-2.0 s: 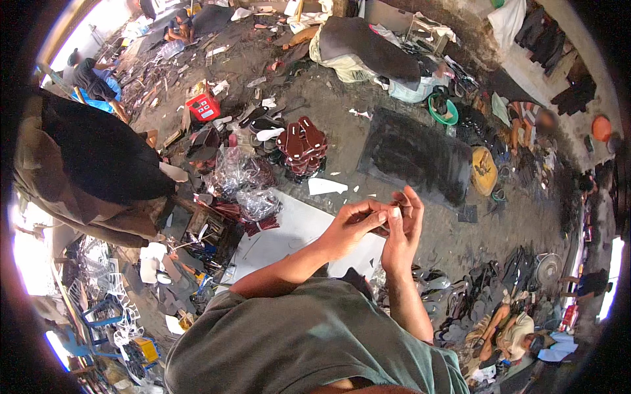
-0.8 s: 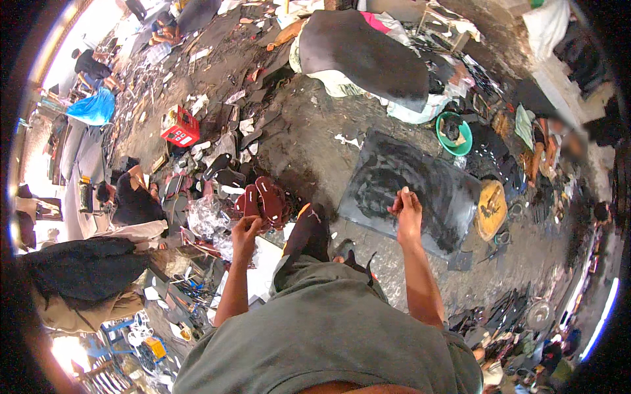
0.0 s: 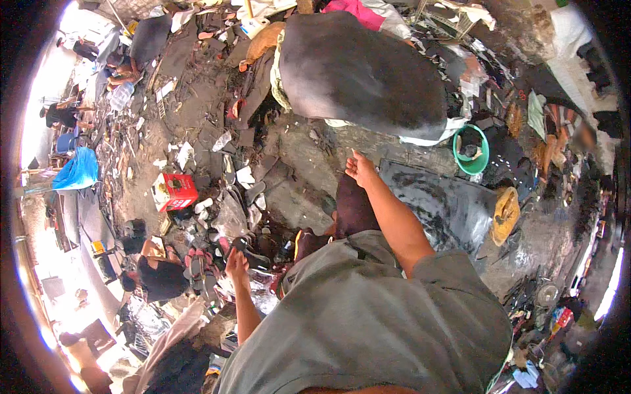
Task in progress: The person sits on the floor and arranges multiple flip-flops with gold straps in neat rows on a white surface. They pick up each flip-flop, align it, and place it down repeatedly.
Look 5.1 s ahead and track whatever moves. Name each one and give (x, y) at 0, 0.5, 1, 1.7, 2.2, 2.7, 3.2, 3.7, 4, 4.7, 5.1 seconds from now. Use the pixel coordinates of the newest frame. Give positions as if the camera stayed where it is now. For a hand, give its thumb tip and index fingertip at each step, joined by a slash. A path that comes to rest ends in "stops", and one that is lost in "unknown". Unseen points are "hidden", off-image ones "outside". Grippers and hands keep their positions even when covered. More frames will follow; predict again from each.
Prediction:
large black rubber sheet: (360, 77) (356, 72) (360, 52) (382, 7) (413, 128) (424, 226) (445, 301) (436, 372) outside outside outside
left hand: (239, 253)/(236, 247) (215, 268)/(218, 267) (227, 131)/(226, 137) (295, 50)/(305, 76) (318, 37)/(336, 53) (405, 36)/(401, 46) (506, 98)/(499, 105) (549, 248)/(538, 246) (534, 309)/(528, 304) outside outside
right hand: (353, 152)/(351, 155) (348, 119)/(344, 132) (371, 96)/(362, 100) (442, 8)/(441, 17) (536, 118)/(532, 134) (489, 336)/(483, 327) (434, 386)/(432, 380) outside outside outside outside

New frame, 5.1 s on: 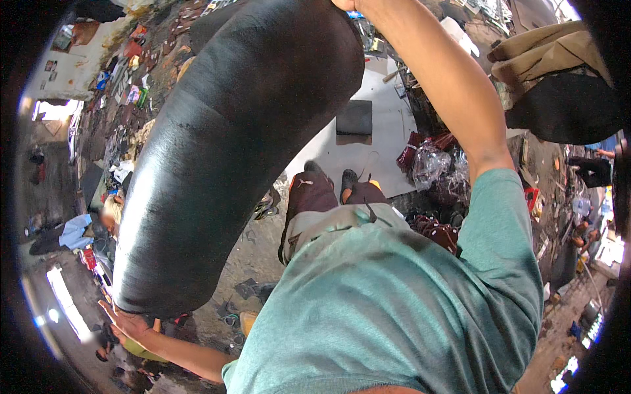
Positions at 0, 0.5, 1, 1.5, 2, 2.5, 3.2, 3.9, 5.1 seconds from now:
large black rubber sheet: (227, 143) (230, 98) (242, 96) (285, 57) (309, 80) (319, 140) (327, 152) (334, 148) (334, 148)
left hand: (108, 305)/(108, 297) (78, 234)/(83, 229) (88, 206)/(96, 198) (146, 62)/(160, 69) (197, 86)/(206, 90) (259, 169)/(257, 176) (290, 211)/(282, 219) (236, 275)/(239, 281) (199, 208)/(200, 212)
right hand: outside outside outside outside (398, 22)/(409, 32) (391, 131)/(398, 136) (394, 176)/(403, 173) (342, 223)/(355, 219) (360, 249)/(361, 248)

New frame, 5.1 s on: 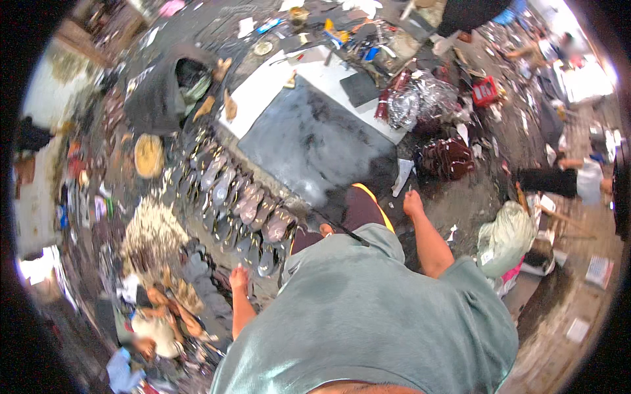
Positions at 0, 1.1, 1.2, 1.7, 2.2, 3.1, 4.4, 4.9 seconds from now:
glue brush with red-tipped handle: (291, 82) (291, 82) (291, 82) (291, 82) (291, 82) (291, 82) (288, 41) (289, 42)
left hand: (239, 264)/(242, 267) (141, 98)/(143, 102) (141, 105)/(144, 108) (175, 53)/(174, 59) (219, 14)/(221, 15) (276, 73)/(286, 76) (282, 53)/(286, 41) (274, 59)/(281, 47)
right hand: (406, 194)/(406, 195) (275, 92)/(279, 93) (273, 81)/(277, 82) (272, 51)/(279, 56) (224, 100)/(229, 103) (260, 135)/(263, 138) (304, 94)/(310, 94) (295, 48)/(299, 43)

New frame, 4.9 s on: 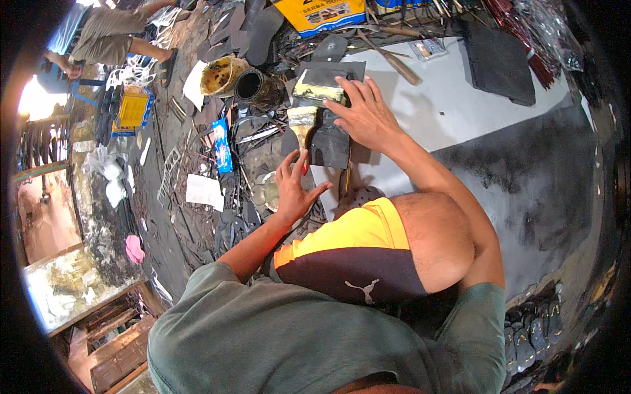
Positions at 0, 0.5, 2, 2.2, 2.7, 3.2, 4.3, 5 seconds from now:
large black rubber sheet: (527, 192) (527, 192) (527, 192) (527, 192) (527, 192) (527, 192) (513, 220) (513, 234)
left hand: (328, 186)/(304, 152) (324, 188)/(307, 154) (398, 161)/(395, 144) (395, 159)/(388, 147) (395, 161)/(392, 145) (399, 158)/(394, 145) (448, 128)/(444, 124) (472, 140)/(466, 134)
right hand: (341, 121)/(330, 102) (328, 121)/(326, 107) (527, 200)/(534, 198) (525, 200)/(533, 197) (533, 200)/(537, 195) (543, 205)/(541, 197) (485, 314)/(491, 320) (478, 325)/(487, 331)

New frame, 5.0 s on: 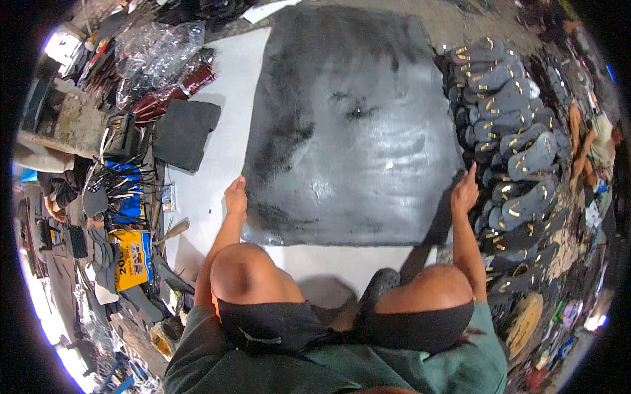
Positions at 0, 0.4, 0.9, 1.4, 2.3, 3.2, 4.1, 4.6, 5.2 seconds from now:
large black rubber sheet: (350, 133) (350, 141) (351, 150) (351, 150) (351, 150) (358, 164) (371, 149) (358, 173) (358, 173)
left hand: (242, 180)/(242, 180) (251, 187)/(250, 184) (253, 204)/(250, 198) (252, 220)/(248, 215) (252, 226)/(247, 219) (249, 222)/(244, 217) (252, 225)/(247, 219) (251, 230)/(244, 223) (300, 189)/(317, 191)
right hand: (463, 175)/(473, 161) (421, 196)/(434, 187) (360, 122)/(369, 106) (359, 154)/(364, 145) (335, 224)/(335, 220) (444, 238)/(456, 235) (440, 241)/(444, 232) (528, 125)/(557, 136) (469, 137)/(481, 114)

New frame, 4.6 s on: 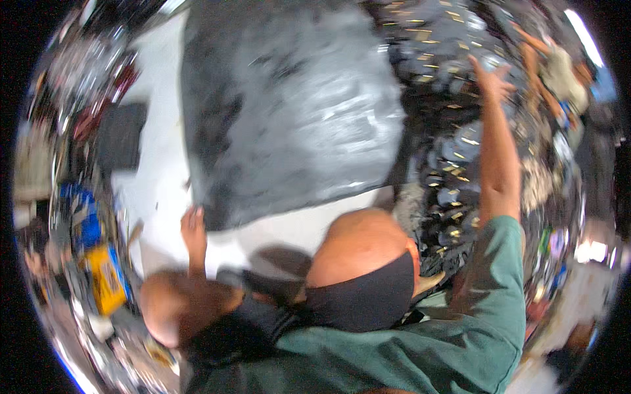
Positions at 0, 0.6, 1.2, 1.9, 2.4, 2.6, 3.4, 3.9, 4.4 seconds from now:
brown flip-flop with gold straps: hidden (382, 68) (224, 162) (225, 183) (240, 201) (256, 160) (241, 184) (240, 197) (242, 200)
left hand: (200, 209)/(194, 204) (221, 150)/(246, 151) (176, 178)/(190, 160) (190, 201)/(195, 186) (201, 202)/(203, 196) (198, 208)/(199, 205) (196, 191)/(204, 186) (204, 204)/(203, 201) (208, 208)/(205, 204)
right hand: (479, 59)/(514, 70) (403, 65)/(413, 39) (290, 120)/(278, 116) (295, 149)/(291, 142) (286, 180)/(286, 166) (304, 155)/(306, 141) (292, 165)/(291, 157) (283, 191)/(282, 175) (283, 192)/(283, 178)

